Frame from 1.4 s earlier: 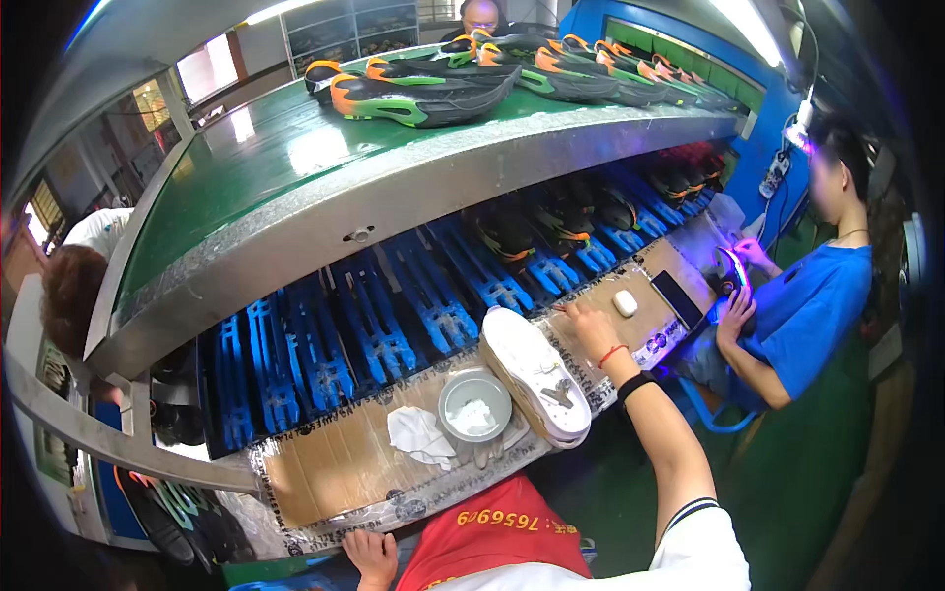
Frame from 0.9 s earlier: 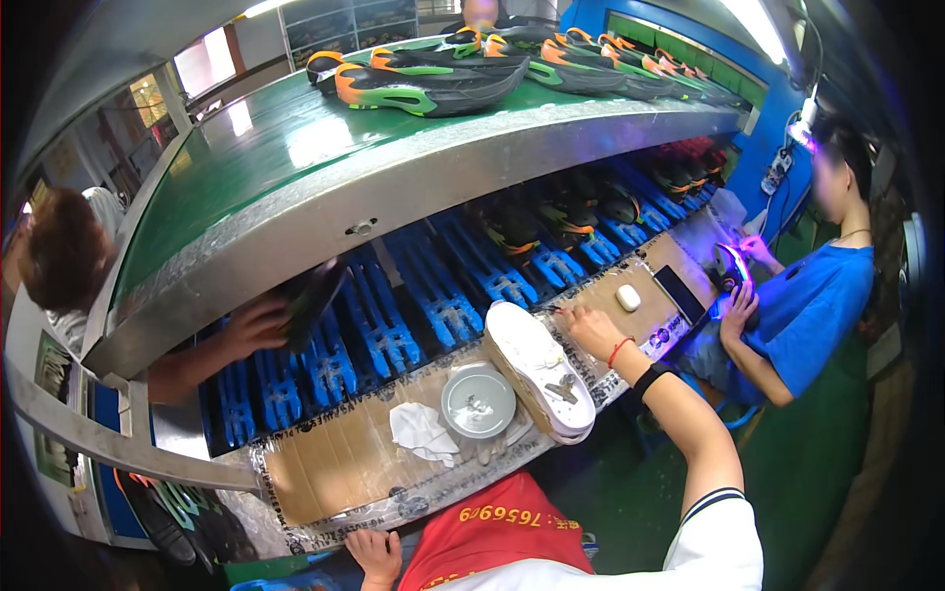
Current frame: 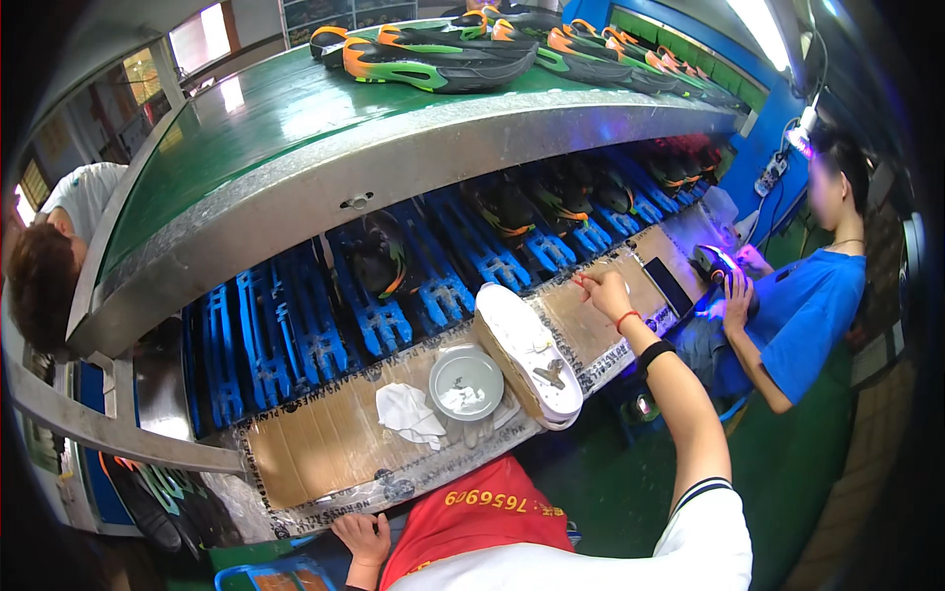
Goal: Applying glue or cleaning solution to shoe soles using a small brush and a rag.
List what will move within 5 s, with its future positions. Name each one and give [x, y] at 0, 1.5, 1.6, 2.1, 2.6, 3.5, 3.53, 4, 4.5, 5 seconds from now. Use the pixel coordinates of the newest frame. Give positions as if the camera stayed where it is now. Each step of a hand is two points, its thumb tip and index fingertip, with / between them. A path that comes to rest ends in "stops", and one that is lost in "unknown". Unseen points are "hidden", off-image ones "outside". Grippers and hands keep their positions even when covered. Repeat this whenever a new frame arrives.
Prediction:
metal clip with white pad: [549, 372] [549, 372] [549, 372] [549, 372] [549, 372] [614, 343] [613, 346] [532, 435] [474, 471] [467, 478]
red-handled snips: [579, 279] hidden [577, 329] stops
black sole with orange-green trim: hidden hidden hidden hidden hidden [172, 495] [172, 495] [172, 492] [180, 471] [190, 519]
stack of black soles: [189, 505] [189, 505] [189, 505] [189, 505] [189, 505] [189, 505] [189, 505] [170, 486] [187, 500] [206, 514]
left hand: [382, 517]/[370, 523] [370, 507]/[359, 515] [372, 505]/[360, 513] [372, 504]/[357, 508] [377, 516]/[367, 522] [227, 577]/[243, 561] [220, 574]/[237, 558] [187, 531]/[216, 527] [192, 510]/[200, 501] [226, 557]/[231, 544]
right hand: [584, 285]/[579, 285] [572, 284]/[575, 283] [580, 283]/[579, 286] [581, 301]/[588, 297] [570, 367]/[570, 357] [644, 333]/[638, 329] [642, 337]/[636, 334] [563, 417]/[561, 416] [503, 462]/[506, 457] [492, 473]/[494, 466]

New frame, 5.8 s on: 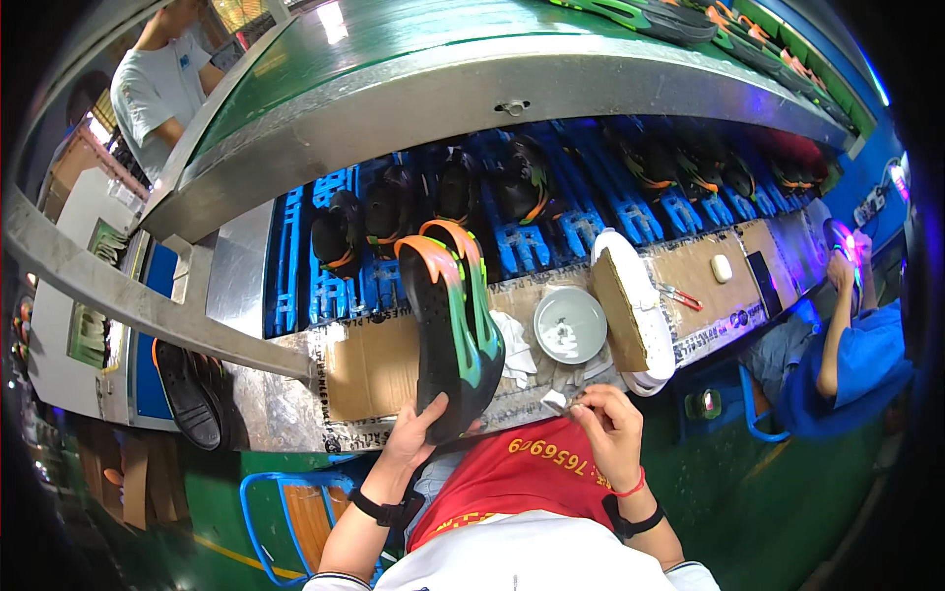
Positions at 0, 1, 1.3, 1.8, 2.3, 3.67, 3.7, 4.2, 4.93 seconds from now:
metal clip with white pad: [561, 400] [557, 328] [554, 329] [554, 330] [520, 376] [522, 396] [523, 394] [523, 378] [503, 432]
black sole with orange-green trim: [439, 334] [428, 340] [424, 349] [378, 378] [405, 430] [416, 467] [416, 467] [420, 473] [431, 475]
left hand: [442, 396]/[457, 383] [378, 366]/[437, 364] [361, 373]/[446, 359] [467, 446]/[457, 387] [485, 421]/[474, 353] [390, 376]/[436, 360] [390, 377]/[436, 360] [394, 385]/[436, 364] [413, 397]/[421, 368]
right hand: [578, 411]/[581, 403] [563, 330]/[571, 327] [564, 332]/[570, 327] [564, 337]/[571, 332] [543, 388]/[542, 374] [553, 411]/[544, 393] [554, 409]/[545, 390] [556, 393]/[544, 377] [527, 423]/[523, 413]

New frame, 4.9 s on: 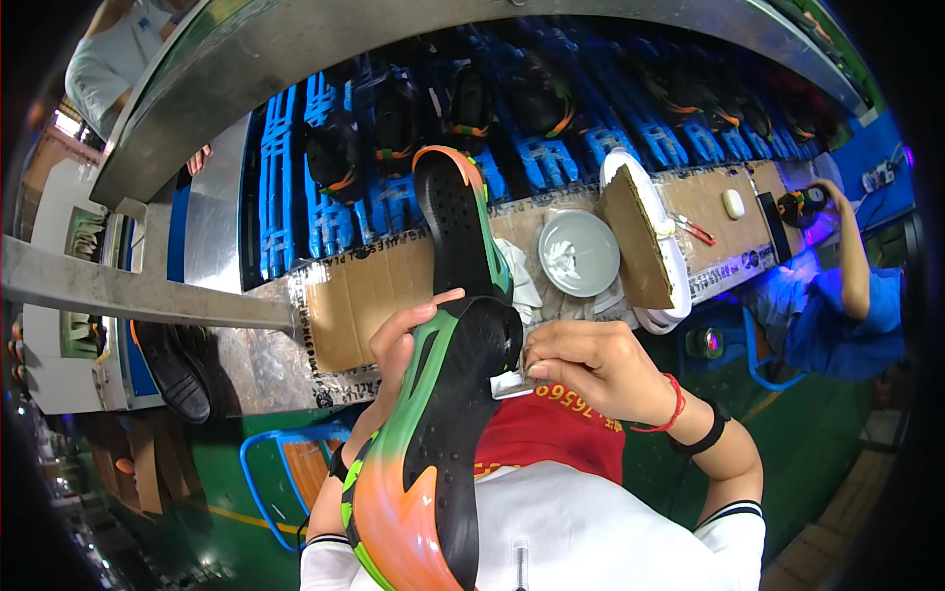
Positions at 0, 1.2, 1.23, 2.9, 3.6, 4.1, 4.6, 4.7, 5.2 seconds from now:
metal clip with white pad: [511, 384] [502, 307] [501, 307] [613, 315] [573, 333] [559, 349] [565, 301] [576, 279] [565, 260]
black sole with orange-green trim: [431, 436] [451, 267] [450, 267] outside outside outside outside outside hidden
black sole with orange-green trim: [173, 374] [173, 374] [173, 374] hidden [189, 362] [255, 327] [286, 308] [289, 308] [339, 325]
black sole with orange-green trim: hidden hidden hidden hidden hidden [278, 341] [306, 334] [275, 333] [275, 333]
stack of black soles: [202, 365] [202, 365] [202, 365] hidden [243, 375] [317, 324] [327, 335] [313, 313] [313, 313]
left hand: [405, 347]/[412, 312] [484, 432]/[402, 282] [483, 431]/[402, 283] unknown
right hand: [538, 374]/[533, 362] [530, 314]/[534, 299] [531, 315]/[534, 300] [638, 324]/[636, 311] [601, 335]/[597, 324] [583, 353]/[583, 342] [581, 314]/[587, 308] [580, 292]/[586, 287] [574, 263]/[583, 260]

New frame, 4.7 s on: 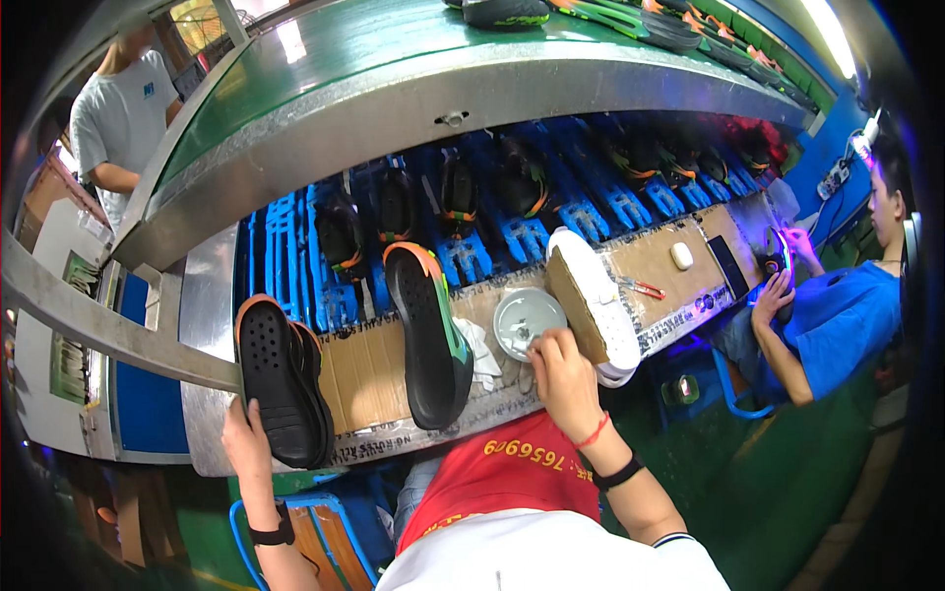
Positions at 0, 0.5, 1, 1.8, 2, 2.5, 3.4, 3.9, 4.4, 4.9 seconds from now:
metal clip with white pad: [527, 347] [519, 333] [522, 333] [478, 411] [478, 415] [459, 386] [450, 440] [446, 431] [445, 451] [640, 374]
black sole with orange-green trim: [278, 383] [324, 395] [355, 357] [342, 372] [346, 372] [357, 356] [387, 490] [384, 493] [395, 484] [454, 226]
left hand: [249, 406]/[235, 397] [326, 451]/[343, 388] [439, 458]/[412, 381] [463, 458]/[429, 382] [466, 470]/[434, 396] [463, 478]/[385, 378] [329, 452]/[374, 416] [346, 458]/[376, 421] [351, 438]/[384, 401] [508, 384]/[419, 220]
right hand: [531, 358]/[536, 353] [527, 334]/[534, 331] [534, 339]/[538, 334] [502, 405]/[499, 397] [502, 409]/[497, 399] [486, 395]/[483, 380] [474, 427]/[470, 420] [467, 426]/[466, 415] [467, 437]/[464, 431] [665, 363]/[653, 357]

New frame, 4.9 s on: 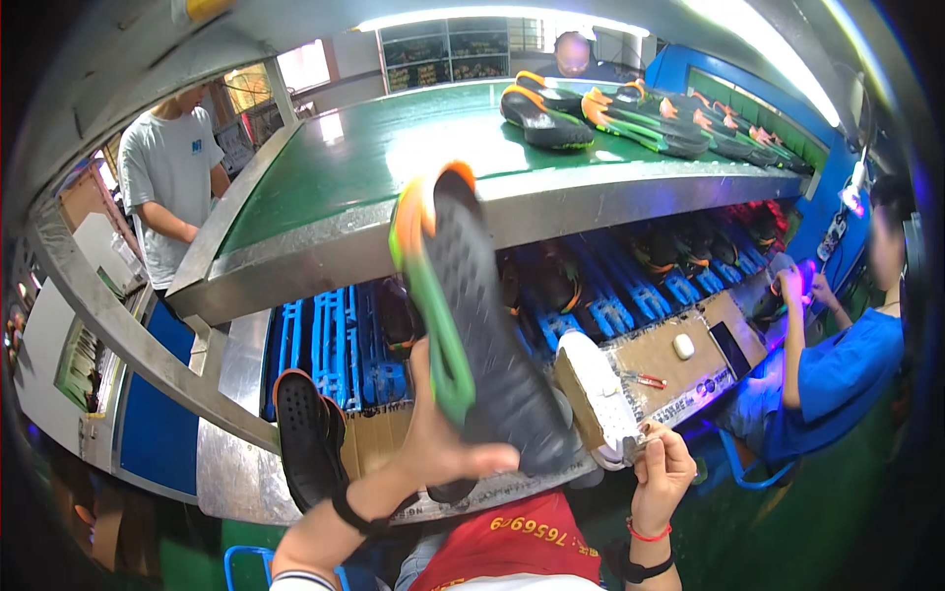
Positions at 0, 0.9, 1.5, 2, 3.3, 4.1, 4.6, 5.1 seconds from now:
metal clip with white pad: [632, 448] [521, 464] [530, 418] [528, 422] [484, 478] [464, 446] [483, 449] [467, 472]
black sole with orange-green trim: [475, 325] [562, 138] stops
black sole with orange-green trim: [306, 440] [304, 446] [312, 433] [376, 427] [383, 415] [400, 418] [353, 450] [385, 424]
left hand: [512, 447]/[449, 320] [291, 446]/[274, 446] [309, 458]/[307, 431] [377, 493]/[388, 428] [465, 524]/[431, 456] [461, 533]/[365, 423] [457, 540]/[432, 464] [454, 528]/[403, 445]
right hand: [653, 437]/[643, 433] [541, 463]/[541, 458] [536, 421]/[541, 419] [537, 420]/[543, 417] [504, 478]/[500, 467] [488, 452]/[484, 438] [499, 455]/[498, 441] [495, 484]/[485, 467]

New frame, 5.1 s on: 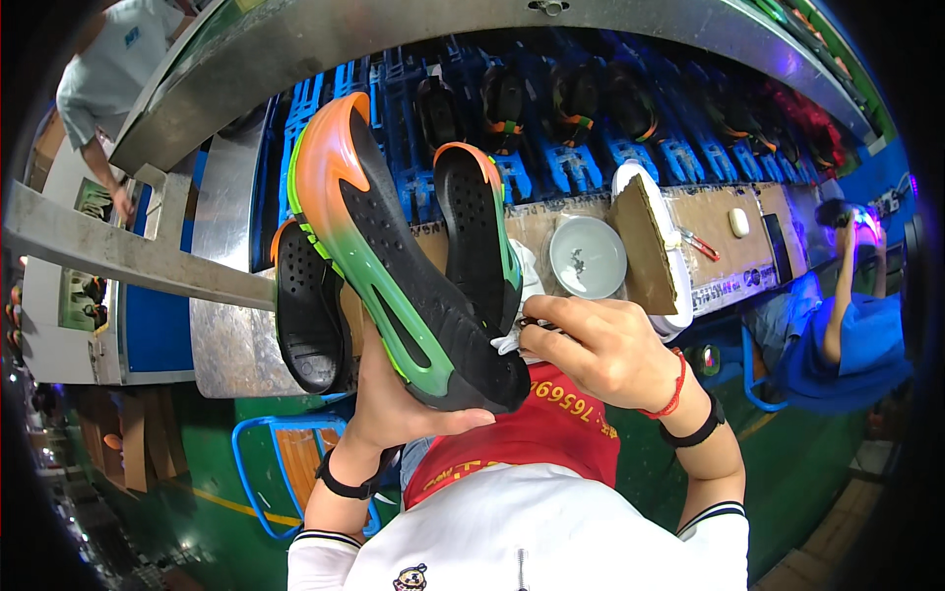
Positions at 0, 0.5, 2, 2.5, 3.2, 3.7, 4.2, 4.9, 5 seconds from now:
metal clip with white pad: [511, 338] [518, 355] [494, 388] [515, 370] [660, 327] [561, 318] [579, 263] [579, 264] [564, 278]
black sole with orange-green trim: [399, 266] [390, 273] [413, 438] [421, 389] outside outside hidden hidden hidden
black sole with orange-green trim: [475, 233] [475, 233] [475, 233] [475, 233] [475, 233] [475, 233] [458, 237] [407, 256] [382, 297]
left hand: [489, 418]/[423, 296] [490, 424]/[428, 307] [345, 377]/[413, 335] [435, 350]/[444, 291] [595, 13]/outside [458, 295]/[432, 286] [418, 305]/[405, 261] [445, 376]/[428, 288] [472, 388]/[456, 317]
right hand: [546, 357]/[538, 335] [550, 364]/[543, 345] [525, 381]/[520, 366] [553, 360]/[549, 348] [682, 329]/[679, 325] [584, 320]/[588, 316] [586, 268]/[594, 266] [591, 273]/[599, 269] [587, 287]/[591, 278]

